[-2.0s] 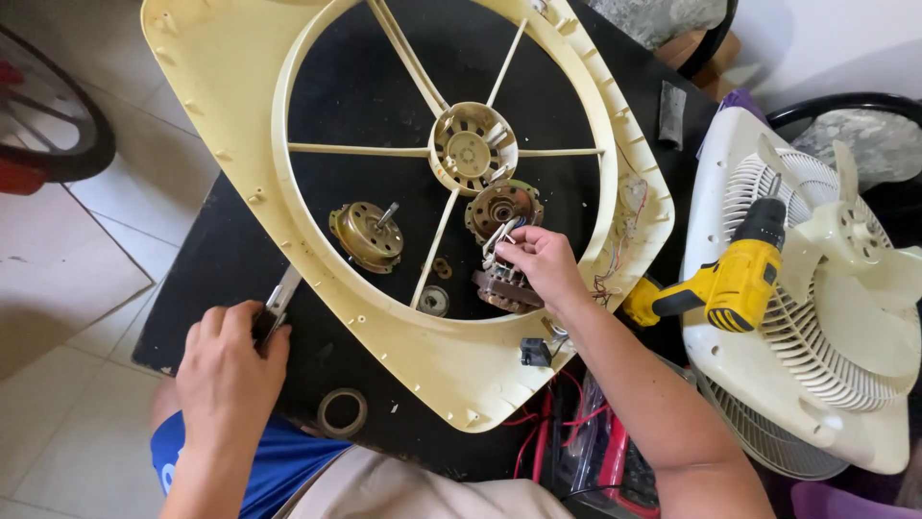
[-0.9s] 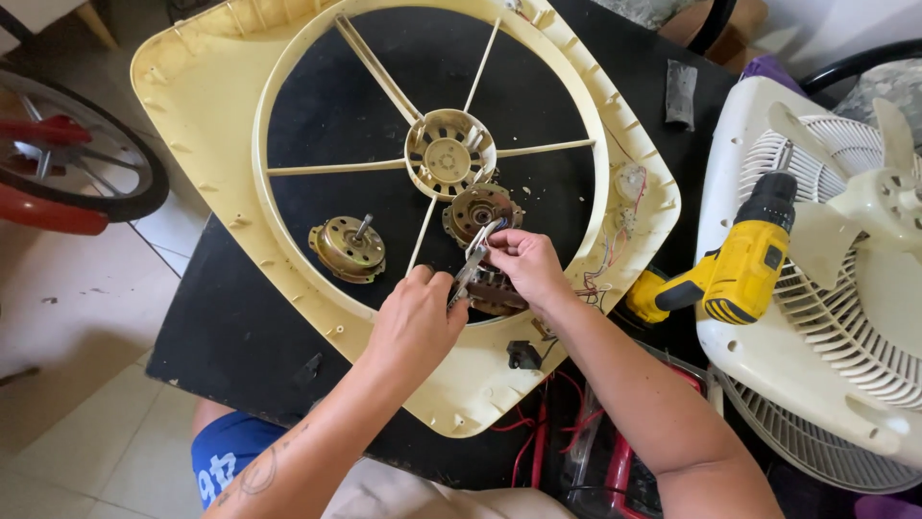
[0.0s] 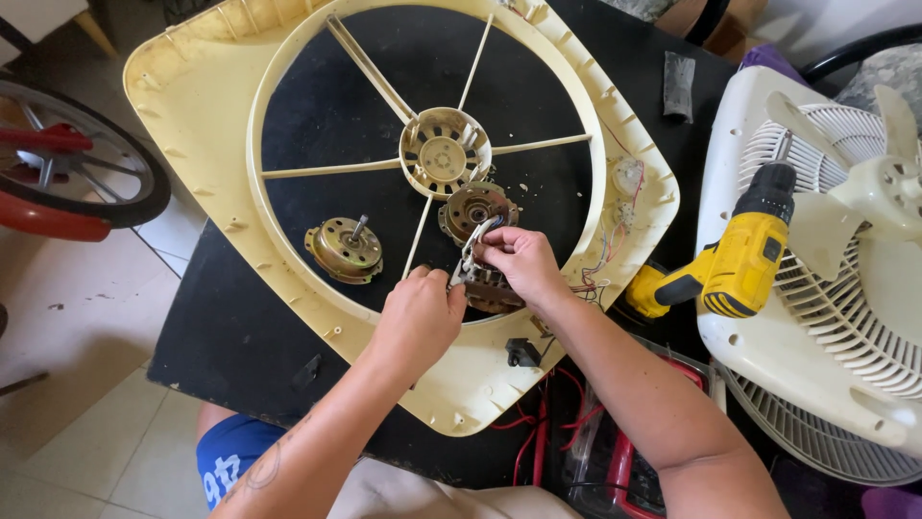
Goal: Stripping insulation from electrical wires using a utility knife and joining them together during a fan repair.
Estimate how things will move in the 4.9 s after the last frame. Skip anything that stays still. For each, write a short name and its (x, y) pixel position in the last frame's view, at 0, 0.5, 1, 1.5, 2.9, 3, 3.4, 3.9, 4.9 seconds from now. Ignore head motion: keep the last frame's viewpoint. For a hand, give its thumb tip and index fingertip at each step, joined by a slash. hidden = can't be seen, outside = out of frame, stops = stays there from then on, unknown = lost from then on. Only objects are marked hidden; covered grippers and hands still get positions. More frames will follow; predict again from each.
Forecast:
utility knife: (455, 280) (433, 305) (423, 295) (421, 299) (404, 279) (405, 281) (435, 266) stops
left hand: (458, 291)/(443, 290) (449, 267)/(456, 283) (442, 272)/(444, 289) (442, 263)/(450, 280) (424, 249)/(429, 283) (425, 252)/(430, 280) (431, 276)/(419, 286) (439, 281)/(438, 251) (445, 284)/(443, 256)

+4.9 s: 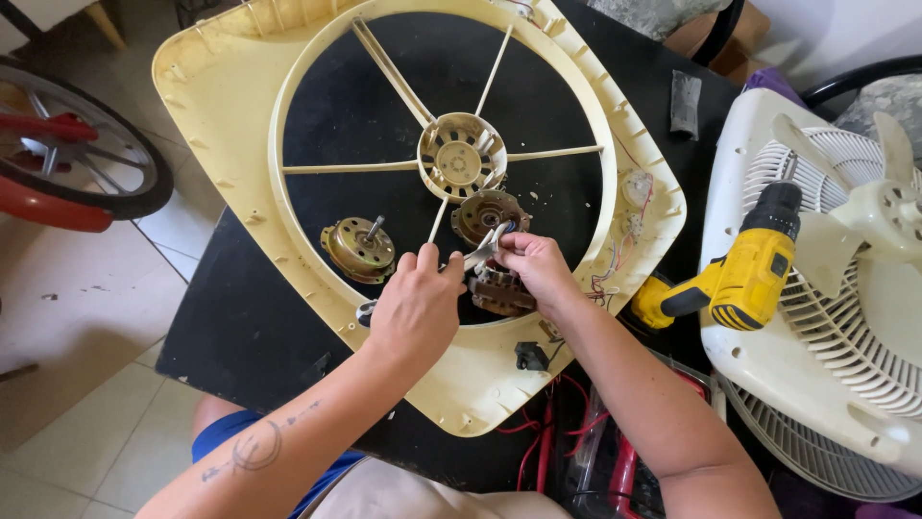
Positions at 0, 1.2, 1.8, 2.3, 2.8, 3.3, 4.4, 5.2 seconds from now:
utility knife: (442, 268) (451, 268) (455, 266) (461, 261) (455, 258) (451, 266) (454, 279) (454, 284)
left hand: (458, 286)/(456, 259) (449, 280)/(448, 270) (453, 275)/(436, 285) (455, 282)/(440, 285) (448, 266)/(433, 279) (448, 276)/(431, 283) (459, 287)/(436, 292) (462, 298)/(438, 295)

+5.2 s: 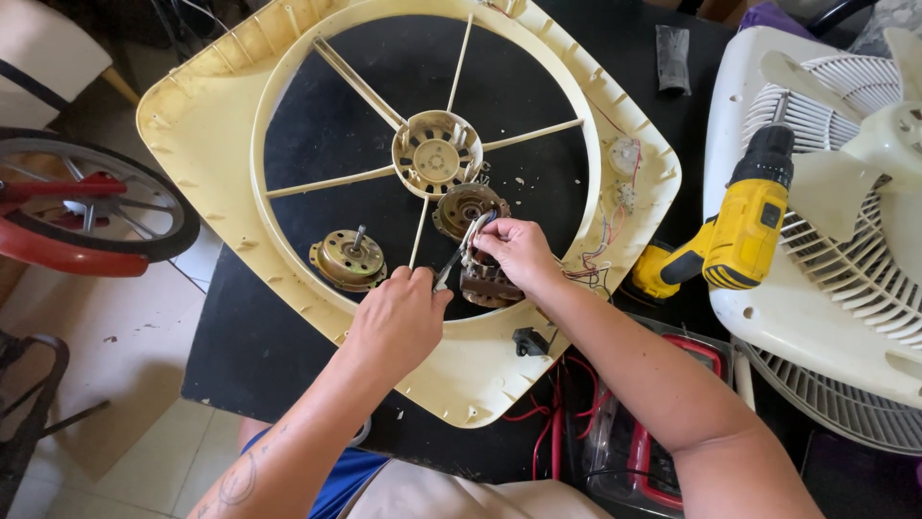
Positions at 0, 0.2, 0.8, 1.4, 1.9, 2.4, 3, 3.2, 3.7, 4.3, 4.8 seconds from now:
utility knife: (439, 283) (438, 281) (388, 322) (297, 436) (280, 420) (269, 405) (265, 401) stops
motor stator with wires: (490, 283) (490, 282) (488, 280) (487, 277) (487, 277) (478, 280) (489, 280) (485, 280) (485, 281) (491, 280) (459, 279)
left hand: (448, 295)/(426, 295) (446, 296)/(424, 294) (394, 342)/(381, 330) (315, 446)/(299, 421) (289, 431)/(280, 408) (281, 405)/(274, 389) (272, 402)/(273, 387) stops
right hand: (475, 239)/(468, 241) (476, 240)/(469, 240) (478, 236)/(475, 234) (478, 229)/(484, 230) (485, 236)/(486, 234) (469, 230)/(477, 236) (489, 235)/(494, 234) (483, 236)/(487, 236) (496, 237)/(478, 243) (494, 237)/(490, 238) (459, 292)/(472, 269)

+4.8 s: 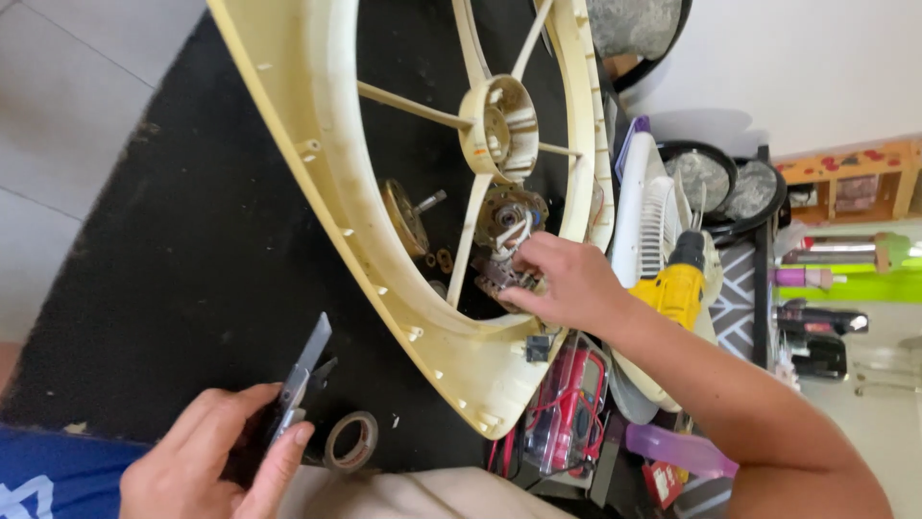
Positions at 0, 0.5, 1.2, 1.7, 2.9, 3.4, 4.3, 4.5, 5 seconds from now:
utility knife: (279, 412) (279, 414) (288, 401) (366, 409) (522, 346) (540, 286) (518, 275) stops
motor stator with wires: (504, 281) (514, 276) (513, 278) (517, 286) (514, 280) (534, 281) stops
left hand: (303, 419)/(279, 394) (298, 419)/(276, 395) (304, 411)/(281, 391) (382, 421)/(363, 389) (488, 386)/(501, 371) (498, 325)/(511, 309) (465, 332)/(487, 307) stops
right hand: (503, 296)/(522, 276) (532, 280)/(526, 267) (540, 288)/(545, 274) (546, 298)/(540, 278) (555, 227)/(557, 243) (548, 235)/(557, 243) (553, 252)/(560, 251) (556, 246)/(563, 254) (571, 239)/(569, 253)

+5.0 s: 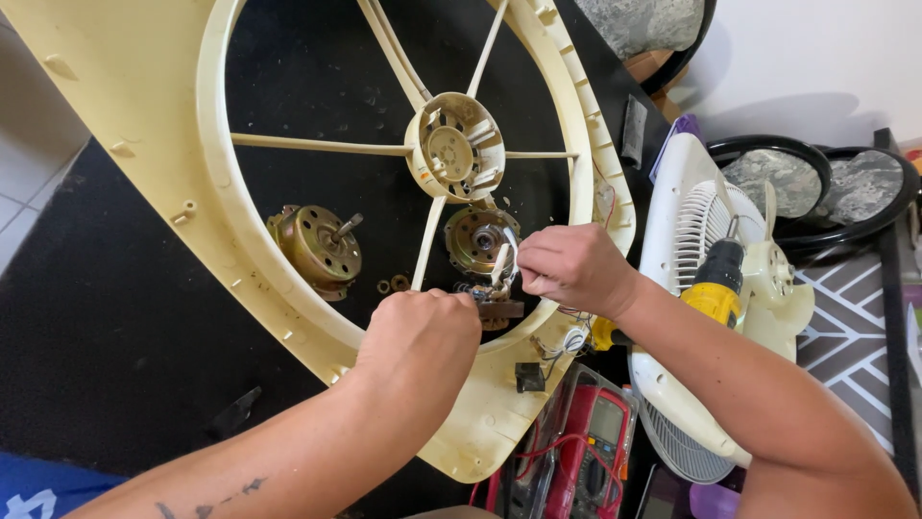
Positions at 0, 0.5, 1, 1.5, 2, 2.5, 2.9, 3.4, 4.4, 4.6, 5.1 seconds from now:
utility knife: (477, 297) (477, 294) (479, 293) (480, 295) (478, 296) hidden hidden hidden (483, 278) (458, 282) (450, 287)
motor stator with wires: (497, 308) (498, 307) (498, 306) (499, 307) (497, 307) (490, 291) (495, 287) (496, 299) stops
left hand: (419, 364)/(445, 335) (423, 354)/(443, 335) (423, 357)/(447, 336) (424, 365)/(449, 340) (422, 363)/(445, 339) (450, 320)/(452, 322) (447, 327)/(445, 326) (431, 325)/(447, 323) (443, 301)/(454, 291) (447, 294)/(456, 286) (444, 305)/(456, 285)
right hand: (534, 256)/(531, 271) (509, 272)/(513, 265) (519, 258)/(530, 271) (534, 255)/(525, 264) (510, 271)/(510, 266) (504, 260)/(515, 255) (527, 257)/(523, 265) (514, 267)/(524, 266) (515, 272)/(513, 272) (512, 275)/(504, 272) (508, 274)/(501, 268)

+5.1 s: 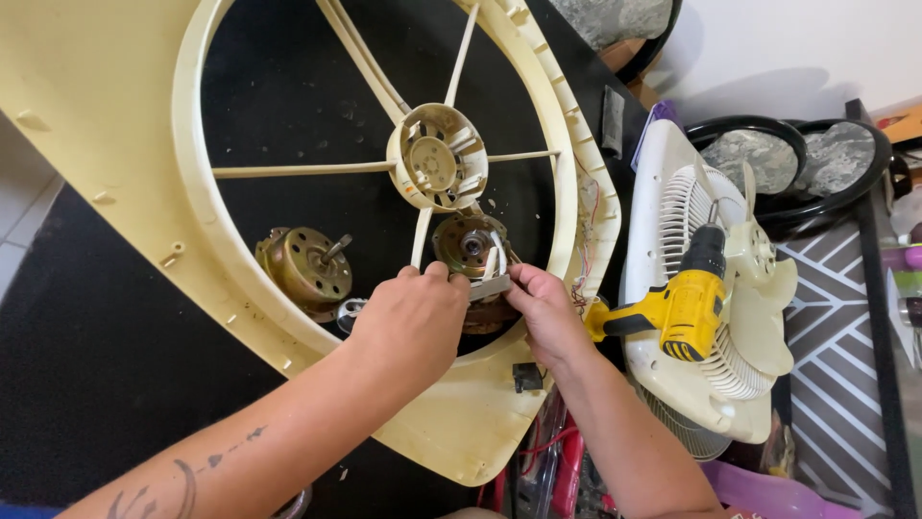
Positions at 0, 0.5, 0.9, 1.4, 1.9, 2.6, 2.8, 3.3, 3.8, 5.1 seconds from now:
utility knife: (439, 298) (428, 281) (427, 279) (445, 255) (439, 291) (440, 294) (439, 293) (436, 286) stops
left hand: (435, 318)/(445, 296) (429, 300)/(443, 284) (427, 293)/(449, 271) (445, 269)/(471, 241) (434, 308)/(462, 290) (439, 310)/(464, 293) (436, 310)/(464, 291) (436, 297)/(468, 284) (436, 296)/(472, 278) (454, 292)/(476, 274)

